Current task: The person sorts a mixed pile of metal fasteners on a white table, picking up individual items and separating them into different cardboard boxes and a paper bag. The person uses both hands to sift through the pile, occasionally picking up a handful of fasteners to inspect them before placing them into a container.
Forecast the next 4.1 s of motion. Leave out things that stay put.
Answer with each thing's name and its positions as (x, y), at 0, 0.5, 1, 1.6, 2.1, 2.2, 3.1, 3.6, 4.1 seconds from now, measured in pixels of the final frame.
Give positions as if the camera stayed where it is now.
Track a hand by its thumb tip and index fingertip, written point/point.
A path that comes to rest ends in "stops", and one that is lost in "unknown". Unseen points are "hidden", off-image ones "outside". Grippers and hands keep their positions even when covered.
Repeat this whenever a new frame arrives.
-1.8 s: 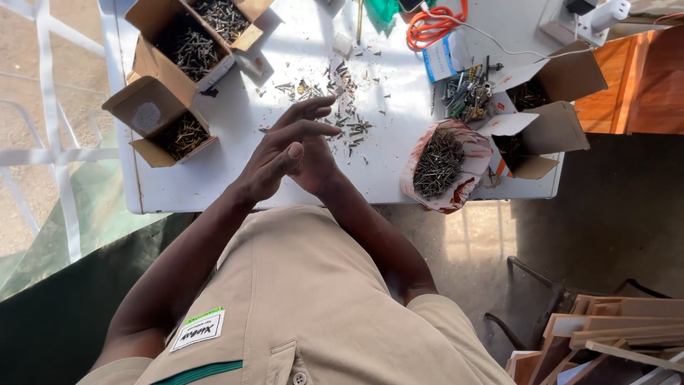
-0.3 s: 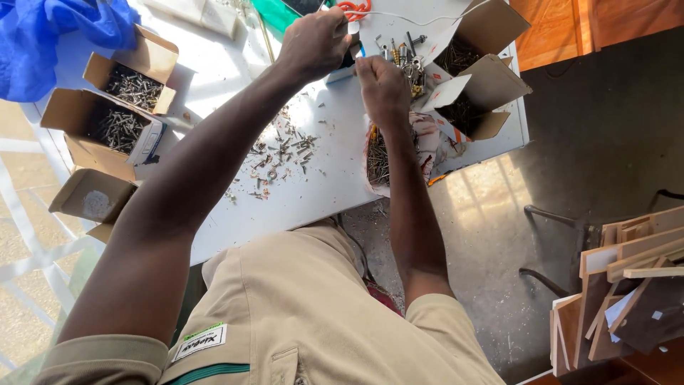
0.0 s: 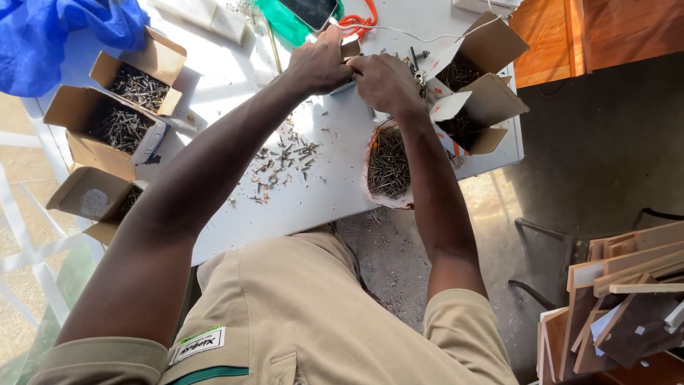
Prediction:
small blue and white cardboard box: (345, 62) (357, 60) (358, 75) (350, 71) (349, 65) (349, 66) (346, 75) stops
left hand: (352, 62)/(338, 53) (354, 67)/(341, 58) (331, 80)/(338, 72) (355, 96)/(350, 60) (340, 88)/(337, 57) (338, 89)/(337, 59) (344, 98)/(336, 61) stops
right hand: (357, 71)/(355, 86) (392, 63)/(383, 65) (368, 80)/(375, 75) (363, 54)/(380, 79) (370, 65)/(372, 71) (374, 65)/(373, 71) (396, 51)/(363, 37) (387, 58)/(350, 51) (368, 70)/(331, 49)

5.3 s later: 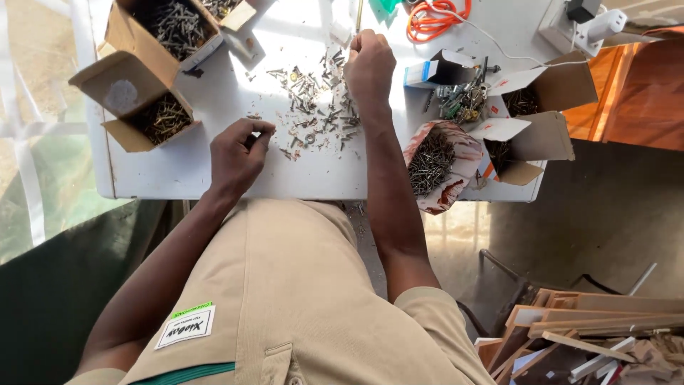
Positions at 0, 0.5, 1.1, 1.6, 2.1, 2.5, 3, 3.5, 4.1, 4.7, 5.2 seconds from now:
handful of metal fasteners: hidden hidden hidden hidden hidden hidden (321, 130) (251, 142) (253, 143) (251, 144) (292, 128)
left hand: (270, 134)/(273, 129) (272, 129)/(277, 124) (260, 126)/(265, 121) (259, 123)/(264, 123) (260, 121)/(266, 120) (260, 122)/(264, 120) (262, 106)/(295, 112) (251, 114)/(261, 132) (257, 116)/(260, 136) (254, 117)/(259, 137) (283, 106)/(307, 109)
right hand: (358, 51)/(355, 51) (346, 62)/(347, 67) (328, 85)/(326, 79) (380, 111)/(373, 115) (330, 124)/(337, 117) (347, 111)/(341, 116) (346, 119)/(315, 99) (358, 116)/(364, 107) (339, 112)/(340, 109) (332, 105)/(333, 101) (304, 133)/(306, 121)

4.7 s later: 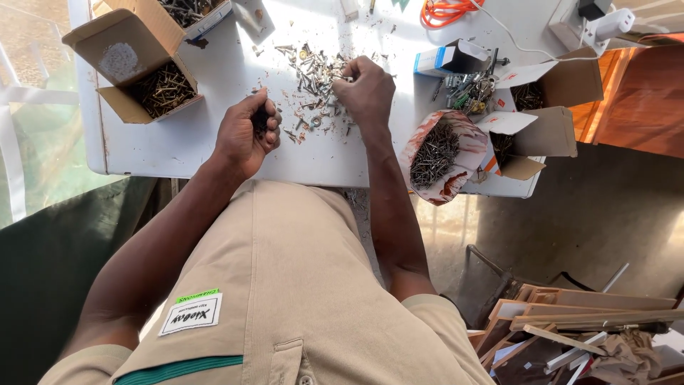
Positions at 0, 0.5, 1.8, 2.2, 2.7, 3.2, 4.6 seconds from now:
handful of metal fasteners: (260, 119) (302, 106) (296, 116) (304, 113) (288, 115) (253, 120) (282, 129)
left hand: (264, 90)/(269, 111) (294, 81)/(319, 86) (294, 88)/(317, 94) (298, 90)/(327, 87) (287, 111)/(294, 100) (245, 85)/(265, 88) (277, 102)/(297, 111)
right hand: (343, 84)/(344, 80) (316, 110)/(318, 98) (295, 111)/(298, 107) (343, 97)/(339, 87) (491, 86)/(489, 81) (353, 126)/(357, 113) (405, 98)/(408, 99)

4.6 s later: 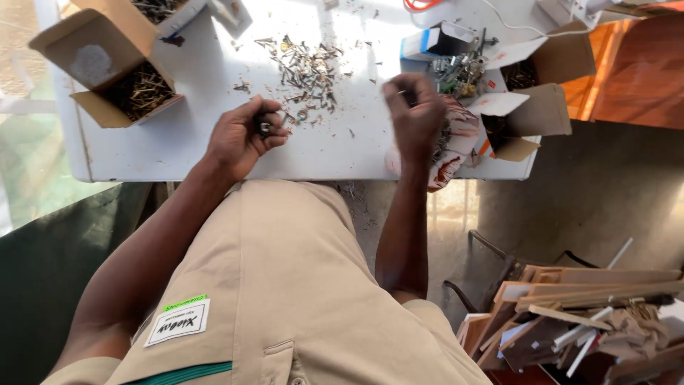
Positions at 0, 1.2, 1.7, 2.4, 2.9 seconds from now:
handful of metal fasteners: (264, 125) (269, 126) (236, 119) (241, 124) (272, 123)
left hand: (256, 98)/(278, 106) (259, 96)/(285, 103) (234, 98)/(246, 83) (240, 100)/(255, 95) (264, 93)/(297, 101)
right hand: (386, 84)/(390, 85) (280, 125)/(289, 122) (452, 74)/(465, 62) (350, 128)/(346, 128) (374, 59)/(386, 52)

